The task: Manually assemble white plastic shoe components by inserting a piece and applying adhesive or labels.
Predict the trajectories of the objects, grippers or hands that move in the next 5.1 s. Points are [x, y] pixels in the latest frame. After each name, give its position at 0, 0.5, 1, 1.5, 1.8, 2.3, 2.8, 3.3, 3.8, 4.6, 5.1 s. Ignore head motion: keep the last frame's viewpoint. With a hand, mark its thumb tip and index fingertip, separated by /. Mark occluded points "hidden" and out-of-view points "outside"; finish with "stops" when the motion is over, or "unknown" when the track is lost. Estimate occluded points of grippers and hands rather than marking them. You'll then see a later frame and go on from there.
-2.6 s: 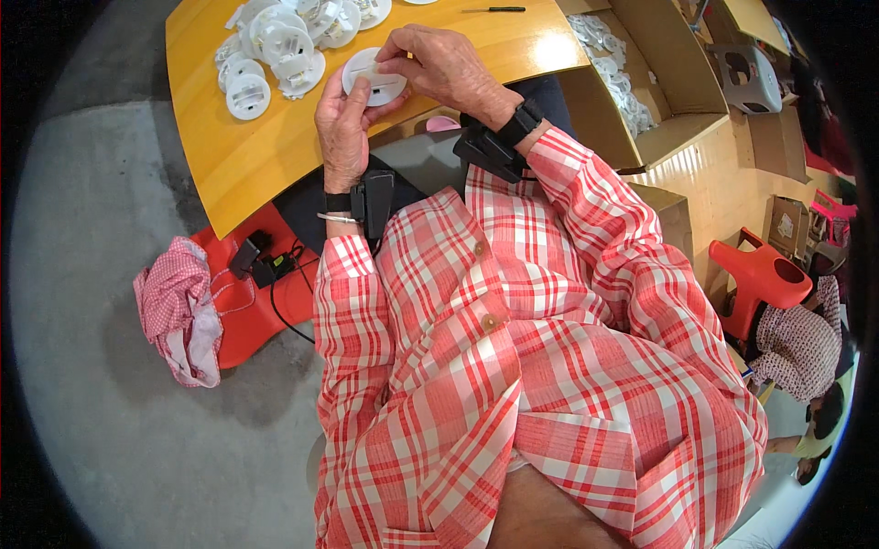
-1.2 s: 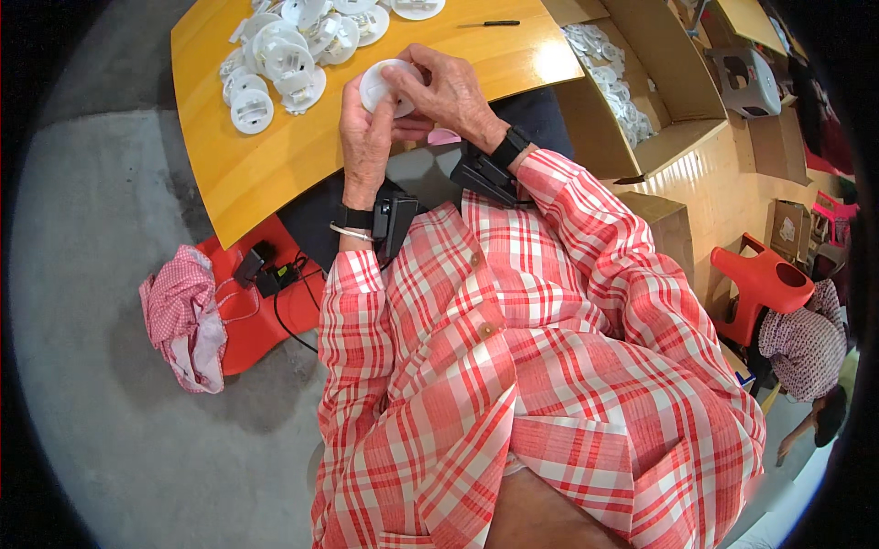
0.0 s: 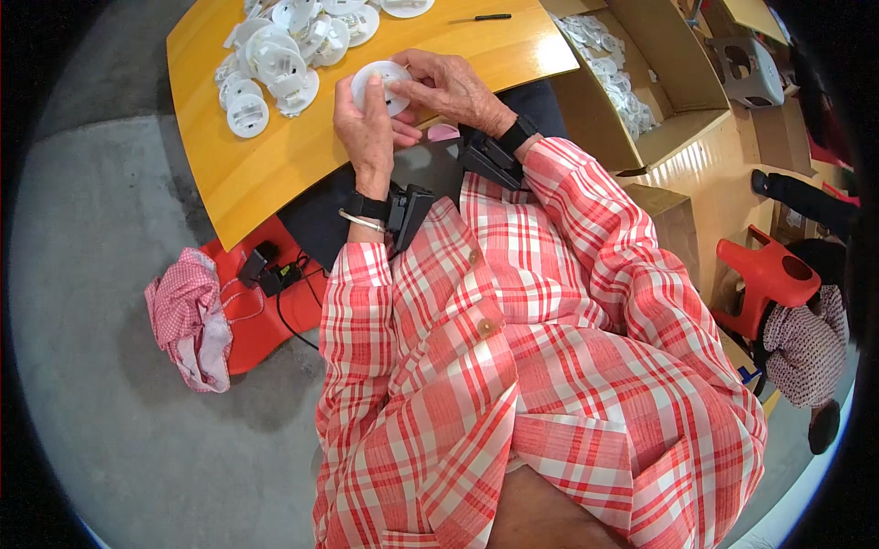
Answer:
white round plastic disc: [380, 89] [377, 89] [374, 96] [374, 94] [376, 92] [367, 92] [360, 93] [366, 94] stops
small black-handled screwdriver: [483, 18] [483, 18] [483, 18] [483, 18] [483, 18] [471, 20] [400, 71] [393, 81] [391, 78] [390, 80] [383, 79]
left hand: [374, 77]/[374, 77] [367, 82]/[372, 81] [387, 90]/[376, 81] [383, 90]/[376, 75] [385, 87]/[381, 78] [372, 89]/[367, 78] [367, 92]/[359, 75] [374, 91]/[366, 76] stops
right hand: [394, 89]/[397, 66] [394, 81]/[391, 66] [392, 81]/[385, 66] [394, 83]/[387, 69] [394, 82]/[391, 68] [468, 25]/[472, 5] [416, 85]/[423, 66] [420, 115]/[410, 79] [420, 93]/[414, 78] [425, 99]/[417, 81] [406, 96]/[416, 83]

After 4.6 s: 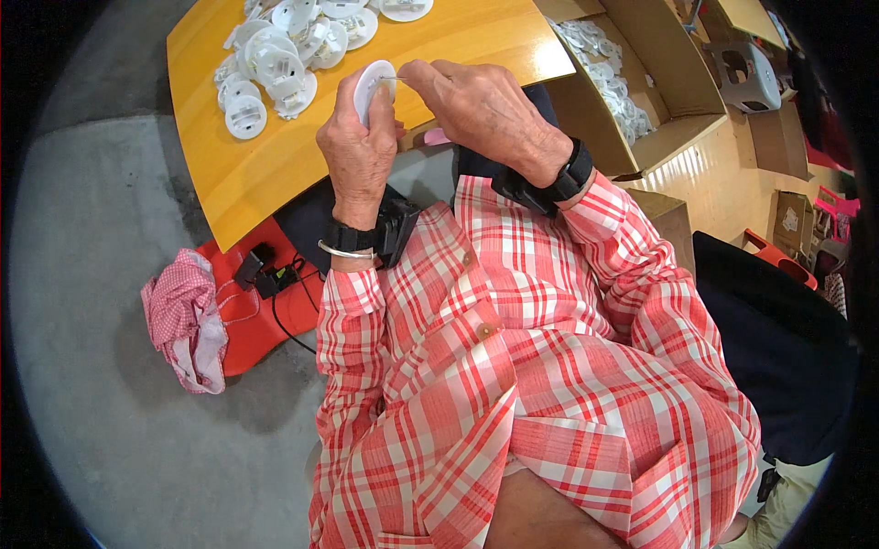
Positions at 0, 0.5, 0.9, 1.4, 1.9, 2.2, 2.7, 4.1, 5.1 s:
white round plastic disc: [375, 92] [378, 90] [359, 95] [449, 122] [677, 236] hidden hidden hidden hidden
small black-handled screwdriver: [400, 78] [394, 77] [427, 69] hidden hidden hidden hidden [460, 94] [450, 97]
left hand: [383, 89]/[376, 75] [385, 89]/[381, 70] [365, 89]/[359, 83] [437, 103]/[435, 91] [382, 114]/[384, 101] [348, 113]/[350, 108] [252, 119]/[244, 121] [216, 57]/[207, 58] [237, 53]/[226, 57]
right hand: [431, 100]/[424, 82] [412, 97]/[423, 84] [412, 80]/[428, 76] [464, 125]/[462, 111] [659, 216]/[648, 222] [593, 254]/[585, 270] [649, 245]/[641, 241] [453, 87]/[457, 79] [453, 86]/[451, 78]

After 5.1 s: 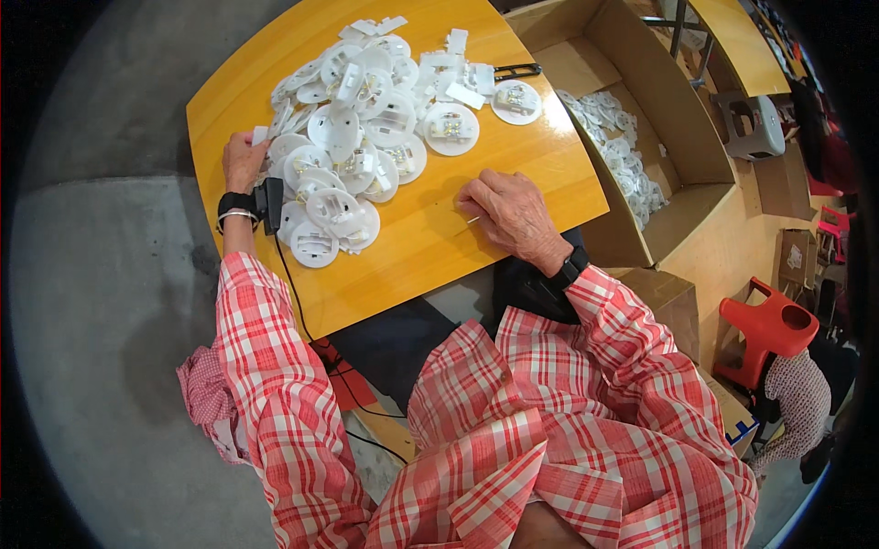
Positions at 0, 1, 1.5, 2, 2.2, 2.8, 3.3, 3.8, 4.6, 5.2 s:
small black-handled screwdriver: [475, 220] [507, 198] hidden hidden hidden hidden hidden hidden hidden [507, 180]
white rectangular plastic cover: [260, 136] [459, 174] [468, 164] [474, 180] [480, 182] [479, 183] [485, 178] [489, 181] [489, 177] [474, 182]
white round plastic disc: [450, 129] [450, 129] [450, 129] [450, 129] [450, 129] [450, 129] [451, 127] [453, 142] [401, 186] [420, 197]
left hand: [272, 139]/[261, 139] [449, 184]/[443, 165] [464, 175]/[450, 155] [460, 179]/[454, 166] [457, 179]/[454, 168] [458, 174]/[453, 162] [457, 147]/[466, 113] [455, 170]/[476, 139] [361, 187]/[389, 156] [413, 193]/[407, 169]
right hand: [477, 205]/[476, 199] [478, 188]/[479, 163] [479, 187]/[486, 158] [480, 196]/[482, 162] [481, 192]/[484, 162] [488, 189]/[489, 174] [495, 178]/[499, 170] [498, 179]/[501, 170] [499, 175]/[497, 167] [484, 182]/[486, 167]

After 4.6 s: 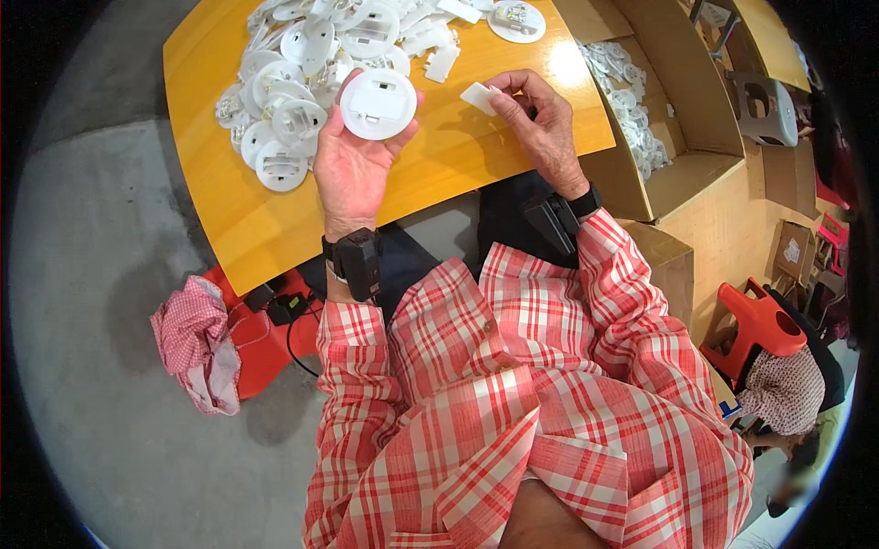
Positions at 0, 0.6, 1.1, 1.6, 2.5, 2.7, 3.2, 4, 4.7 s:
white rectangular plastic cover: [481, 97] [463, 103] [469, 94] stops
white round plastic disc: [378, 104] [400, 118] [421, 125] [421, 136] [445, 131] [492, 128] [689, 210] [633, 282] [643, 279]
left hand: [330, 104]/[365, 72] [391, 111]/[386, 87] [408, 123]/[397, 106] [409, 131]/[399, 120] [303, 143]/[292, 138] [286, 140]/[270, 138] [280, 130]/[263, 126] [346, 126]/[343, 122] [329, 152]/[323, 147]
right hand: [493, 96]/[491, 89] [475, 103]/[479, 87] [437, 132]/[449, 103] [433, 137]/[440, 112] [462, 124]/[455, 111] [512, 122]/[498, 109] [691, 221]/[685, 218] [625, 282]/[626, 281] [628, 268]/[629, 284]

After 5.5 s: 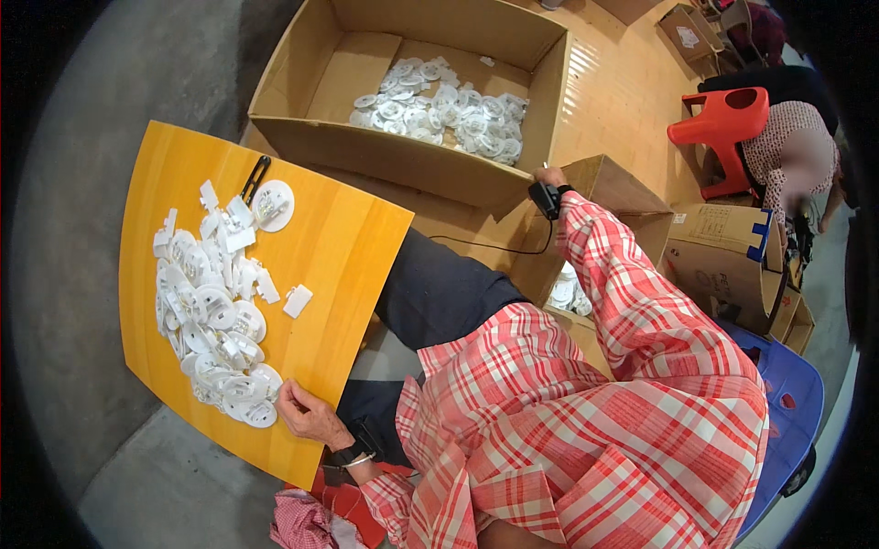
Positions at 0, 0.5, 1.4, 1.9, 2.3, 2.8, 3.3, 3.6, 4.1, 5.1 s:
small black-handled screwdriver: hidden [478, 203] [548, 269] [495, 206] hidden hidden hidden hidden [319, 347] hidden
large cardboard box of white parts: [419, 99] [411, 121] [289, 291] stops
small cardboard box of white discs: [604, 233] [604, 233] [589, 239] [552, 226] [550, 211] [531, 206] [456, 313] stops
left hand: [292, 384]/[288, 383] [291, 394]/[287, 393] [290, 387]/[284, 387] [284, 395]/[277, 395] [292, 388]/[287, 387] [398, 528]/[385, 528] [270, 504]/[256, 502] [252, 411]/[227, 414] [246, 394]/[225, 398] [253, 397]/[245, 391]
right hand: [528, 174]/[535, 180] [462, 208]/[466, 221] [537, 278]/[546, 280] [487, 231]/[493, 228] [465, 214]/[471, 209] [501, 176]/[500, 182] [417, 149]/[413, 152] [343, 243]/[340, 236] [309, 348]/[294, 348] [281, 332]/[270, 315]

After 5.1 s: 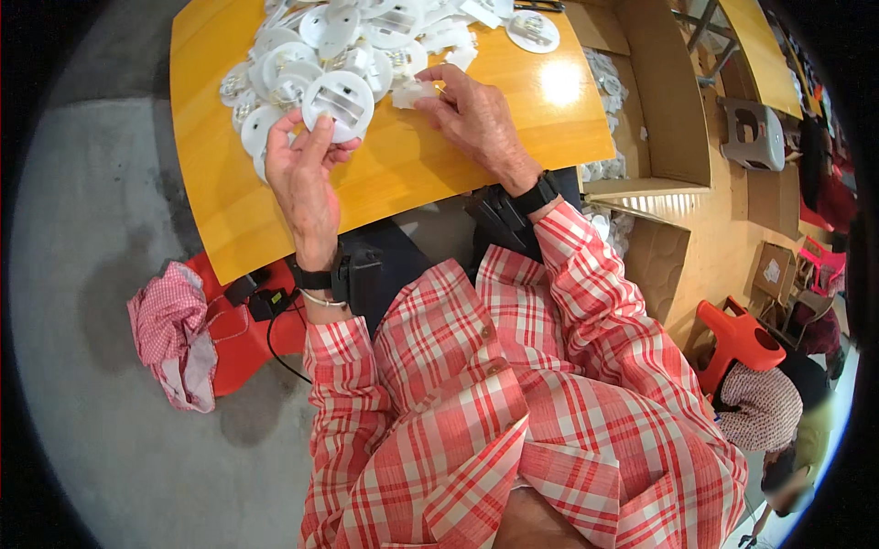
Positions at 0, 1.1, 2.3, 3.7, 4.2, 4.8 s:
white round plastic disc: [338, 106] [404, 125] [405, 131] [412, 132] [393, 134] [410, 135]
white rectangular plastic cover: [413, 93] [439, 102] [436, 118] [430, 109] [445, 124] [421, 166]
left hand: [325, 119]/[310, 110] [399, 140]/[374, 110] [399, 142]/[376, 114] [423, 148]/[392, 115] [407, 147]/[379, 111] [397, 139]/[379, 121]
right hand: [419, 105]/[426, 83] [454, 102]/[441, 92] [448, 125]/[447, 107] [443, 112]/[445, 106] [455, 120]/[457, 113] [431, 160]/[435, 148]

